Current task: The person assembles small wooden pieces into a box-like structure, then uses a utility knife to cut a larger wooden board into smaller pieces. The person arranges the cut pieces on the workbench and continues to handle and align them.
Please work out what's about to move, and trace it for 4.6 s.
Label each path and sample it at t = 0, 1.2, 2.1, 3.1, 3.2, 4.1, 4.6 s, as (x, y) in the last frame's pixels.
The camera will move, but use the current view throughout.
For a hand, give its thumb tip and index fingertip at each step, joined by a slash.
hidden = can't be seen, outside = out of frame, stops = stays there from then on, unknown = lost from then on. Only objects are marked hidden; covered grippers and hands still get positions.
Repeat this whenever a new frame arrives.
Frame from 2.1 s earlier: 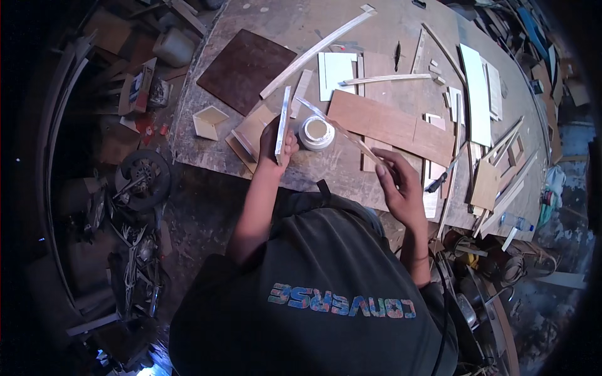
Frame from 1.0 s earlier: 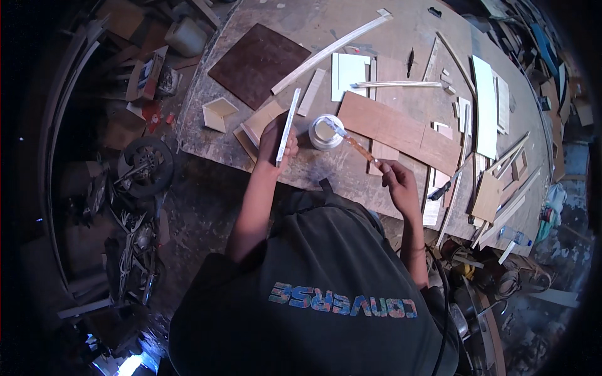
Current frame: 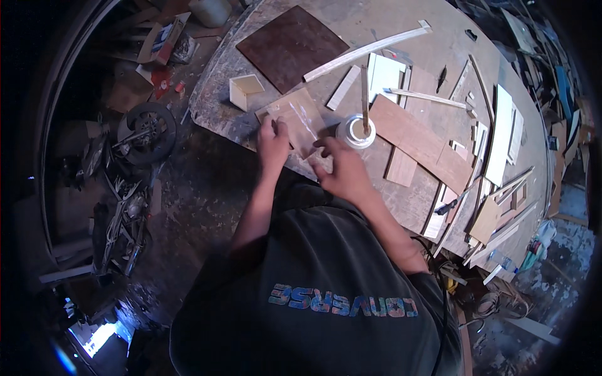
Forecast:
small plywood divider panel: (295, 128) (281, 127) (281, 127) (280, 120) (279, 120) (283, 120) (281, 115)
plywood base with upright divider: (303, 115) (288, 119) (289, 120) (289, 118) (288, 117) stops
left hand: (280, 120)/(279, 120) (283, 128)/(270, 111) (279, 126)/(264, 114) (271, 138)/(263, 112) (268, 136)/(258, 113) (282, 116)/(271, 105) (291, 118)/(273, 102)
right hand: (315, 163)/(321, 144) (315, 126)/(320, 121) (314, 126)/(318, 122) (309, 128)/(317, 122) (308, 128)/(317, 121) (308, 124)/(316, 118) (307, 132)/(315, 121)

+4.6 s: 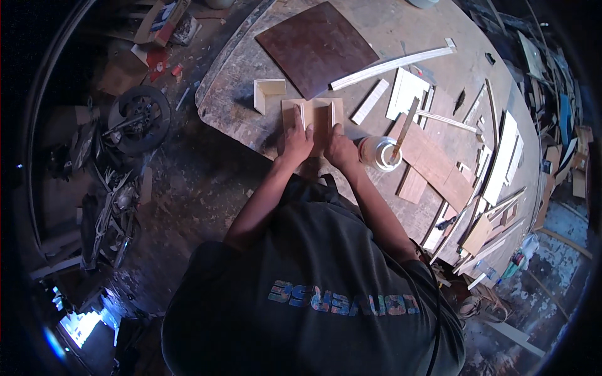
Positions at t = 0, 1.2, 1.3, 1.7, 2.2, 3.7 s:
left hand: (313, 127)/(293, 106) (297, 157)/(283, 130) (294, 158)/(287, 133) (296, 156)/(293, 143) (298, 160)/(294, 146) (294, 155)/(293, 141)
right hand: (328, 143)/(336, 132) (323, 173)/(330, 170) (315, 170)/(322, 167) (299, 153)/(312, 151) (299, 152)/(310, 156) (299, 152)/(310, 150)

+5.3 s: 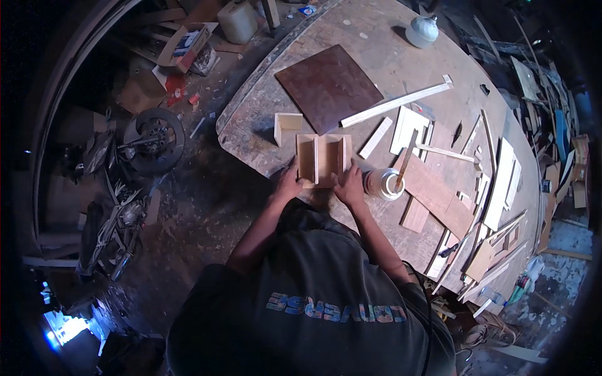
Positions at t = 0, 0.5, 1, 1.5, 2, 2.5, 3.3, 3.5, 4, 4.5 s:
right hand: (334, 175)/(352, 158) (338, 171)/(346, 164) (336, 171)/(344, 165) (337, 171)/(344, 167) (336, 171)/(344, 167) (336, 171)/(346, 162) (336, 186)/(348, 167) (333, 178)/(347, 159) (338, 175)/(346, 166) (338, 175)/(345, 170)

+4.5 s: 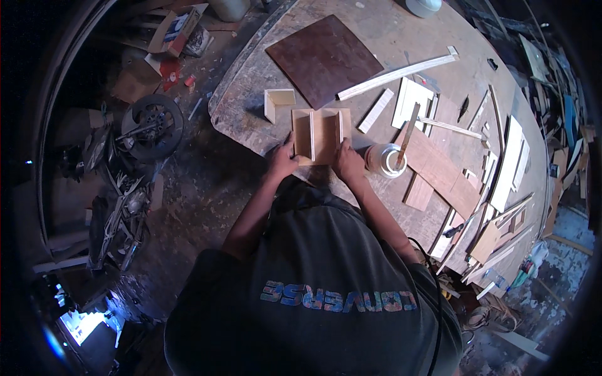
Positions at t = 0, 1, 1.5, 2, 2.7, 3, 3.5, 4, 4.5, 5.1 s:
small plywood divider panel: (311, 135) (311, 138) (304, 153) stops
plywood base with upright divider: (322, 136) (321, 138) (316, 152) stops
L-shaped plywood corner piece: (277, 102) (277, 102) (277, 102) (278, 99) (277, 99) (280, 100) (324, 102) (330, 103) (306, 114) (305, 117)
left hand: (298, 157)/(290, 130) (300, 156)/(292, 129) (283, 133)/(270, 126) (271, 104)/(259, 96) (264, 101)/(261, 96) (265, 101)/(263, 94) (295, 113)/(292, 106) (304, 127)/(300, 123) (286, 134)/(280, 129) (266, 118)/(278, 108)
right hand: (337, 150)/(344, 145) (336, 150)/(345, 145) (345, 164)/(355, 152) (344, 165)/(352, 155) (344, 168)/(352, 156) (344, 164)/(351, 152) (347, 113)/(334, 113) (351, 118)/(343, 114) (328, 115)/(320, 118) (315, 125)/(311, 112)

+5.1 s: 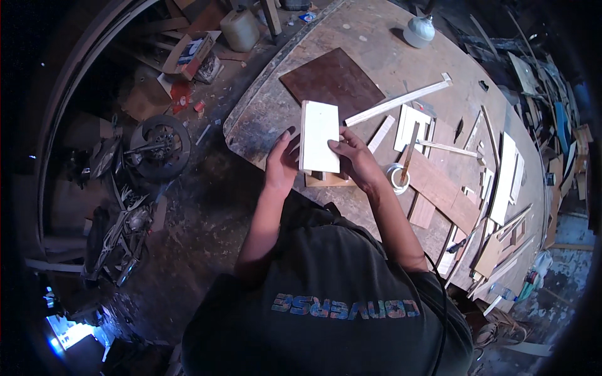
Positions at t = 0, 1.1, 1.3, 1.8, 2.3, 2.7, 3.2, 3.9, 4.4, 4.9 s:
L-shaped plywood corner piece: (319, 137) (322, 152) (323, 152) (322, 151) (296, 149) (287, 161) (284, 154) stops
left hand: (285, 135)/(295, 129) (306, 138)/(307, 124) (307, 139)/(306, 124) (305, 138)/(304, 130) (281, 144)/(289, 148) (275, 151)/(285, 155) (272, 154)/(276, 162) (277, 192)/(277, 194) (299, 227)/(293, 228) (317, 226)/(313, 226)
right hand: (330, 142)/(326, 131) (326, 155)/(328, 144) (326, 154)/(328, 144) (326, 150)/(327, 142) (303, 142)/(308, 134) (294, 144)/(289, 148) (293, 136)/(287, 147) (340, 175)/(339, 164) (386, 209)/(384, 212) (395, 222)/(395, 219)

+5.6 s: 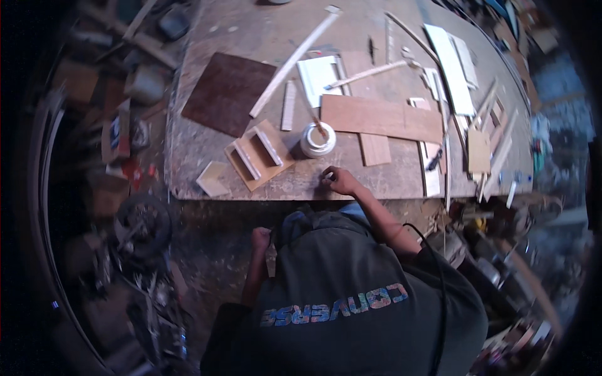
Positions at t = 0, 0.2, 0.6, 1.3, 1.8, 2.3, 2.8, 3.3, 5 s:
wooden glue stick: (311, 111) (311, 111) (311, 111) (311, 111) (311, 111) (304, 91) (293, 82) stops
white glue jar: (318, 140) (318, 140) (318, 140) (318, 140) (318, 140) (308, 128) (302, 120) stops
long black-handled knife: (441, 147) (441, 147) (445, 140) (445, 133) (442, 121) (439, 127) (439, 130) (438, 119) (407, 127)
left hand: (269, 228)/(267, 231) (275, 227)/(271, 231) (297, 220)/(294, 225) (347, 193)/(339, 197) (354, 150)/(339, 158) (319, 128)/(287, 132) (338, 124)/(321, 116) (339, 142)/(314, 135) (388, 124)/(384, 107)
right hand: (324, 182)/(324, 175) (351, 171)/(353, 164) (421, 158)/(430, 150) (435, 152)/(437, 151) (438, 137)/(437, 133) (432, 145)/(431, 139) (434, 142)/(433, 137) (435, 134)/(433, 133) (409, 154)/(408, 140)

